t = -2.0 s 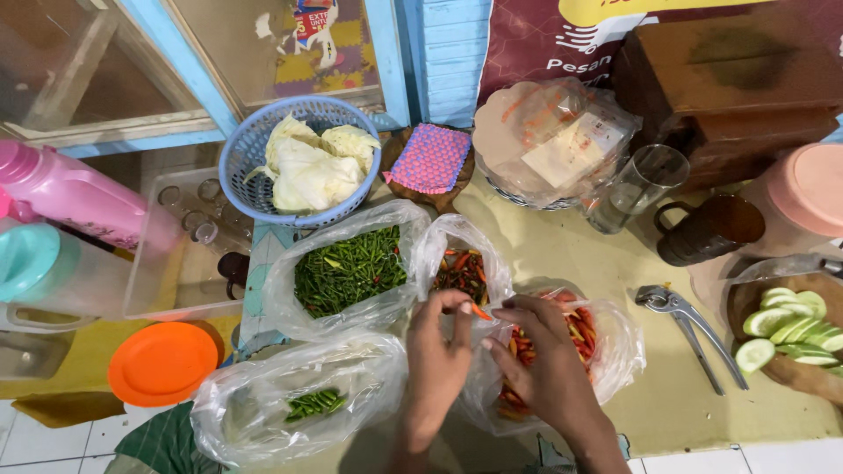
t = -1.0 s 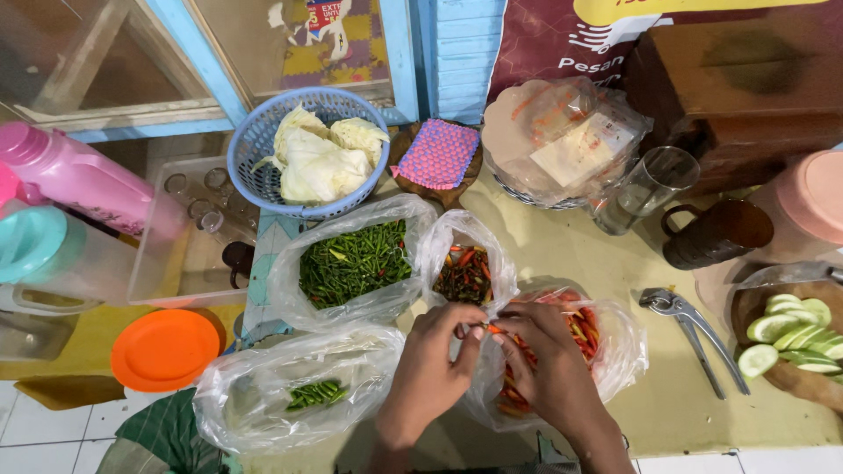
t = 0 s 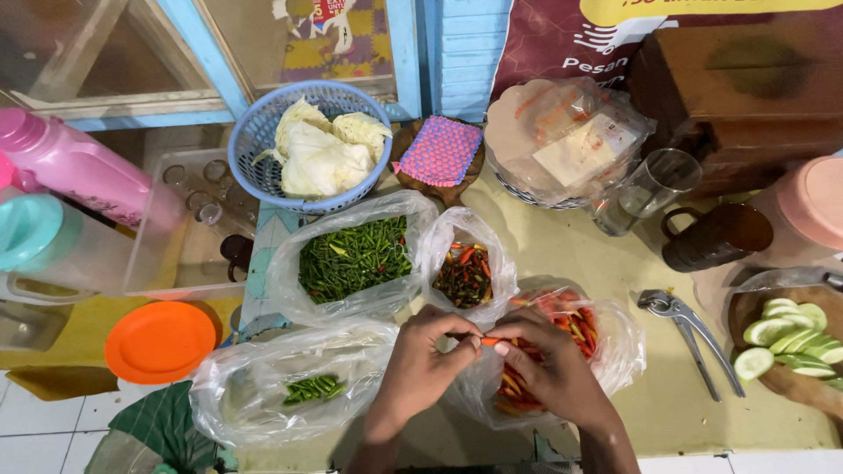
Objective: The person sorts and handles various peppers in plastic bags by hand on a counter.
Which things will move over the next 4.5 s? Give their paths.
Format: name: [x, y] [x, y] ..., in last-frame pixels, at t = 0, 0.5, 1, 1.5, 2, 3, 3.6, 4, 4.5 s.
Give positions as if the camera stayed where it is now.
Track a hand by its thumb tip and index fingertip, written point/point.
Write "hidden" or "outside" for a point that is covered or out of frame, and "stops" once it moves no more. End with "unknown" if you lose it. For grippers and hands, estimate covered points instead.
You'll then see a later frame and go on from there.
orange-red chili pepper: [490, 341] [520, 334] hidden hidden hidden hidden hidden hidden hidden
orange-red chili pepper: hidden hidden hidden hidden hidden [504, 324] [493, 341] [498, 348] [499, 348]
left hand: [472, 349]/[474, 337] [458, 312]/[462, 306] [442, 275]/[451, 266] [436, 258]/[452, 240] [447, 248]/[447, 246] [490, 330]/[486, 320] [485, 349]/[484, 341] [487, 352]/[488, 345] [476, 342]/[477, 338]
right hand: [497, 351]/[492, 335] [529, 344]/[522, 332] [559, 347]/[560, 334] [554, 344]/[555, 329] [547, 346]/[548, 333] [505, 333]/[509, 320] [502, 349]/[496, 343] [511, 349]/[502, 349] [509, 351]/[500, 351]

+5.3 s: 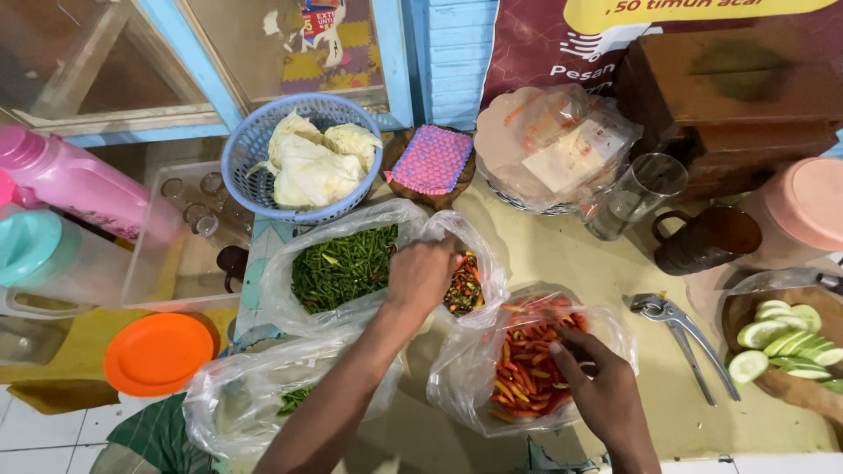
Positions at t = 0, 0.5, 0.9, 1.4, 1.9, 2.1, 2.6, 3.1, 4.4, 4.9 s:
red chili pepper: hidden hidden hidden [458, 264] [507, 323] [514, 323] hidden hidden hidden hidden
yellow-orange chili pepper: hidden hidden hidden hidden hidden hidden hidden hidden [503, 336] [544, 342]
left hand: [455, 260]/[447, 253] [443, 255]/[444, 256] [440, 263]/[444, 253] [452, 274]/[442, 271] [504, 335]/[491, 316] [513, 335]/[493, 316] [455, 298]/[448, 302] [432, 259]/[441, 249] [477, 347]/[481, 341] [435, 283]/[435, 272]
right hand: [555, 348]/[562, 334] [556, 352]/[553, 336] [553, 353]/[550, 338] [544, 354]/[542, 337] [507, 353]/[518, 326] [515, 352]/[527, 328] [566, 343]/[569, 333] [570, 354]/[577, 338] [498, 345]/[495, 336] [542, 348]/[544, 338]

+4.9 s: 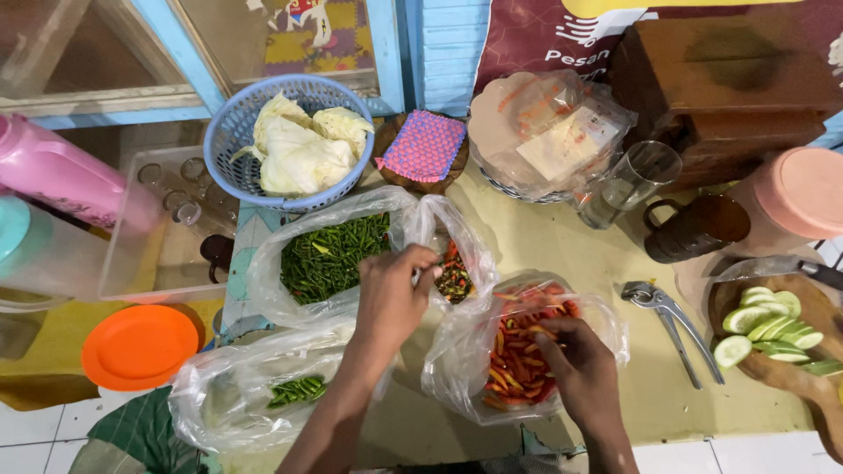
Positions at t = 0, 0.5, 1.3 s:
small plastic bag of mixed chilies: [449, 255] [452, 266] [452, 273]
left hand: [434, 272]/[434, 262] [450, 311]/[436, 292] [439, 250]/[437, 233]
right hand: [540, 336]/[541, 326] [491, 298]/[514, 273] [474, 255]/[476, 253]

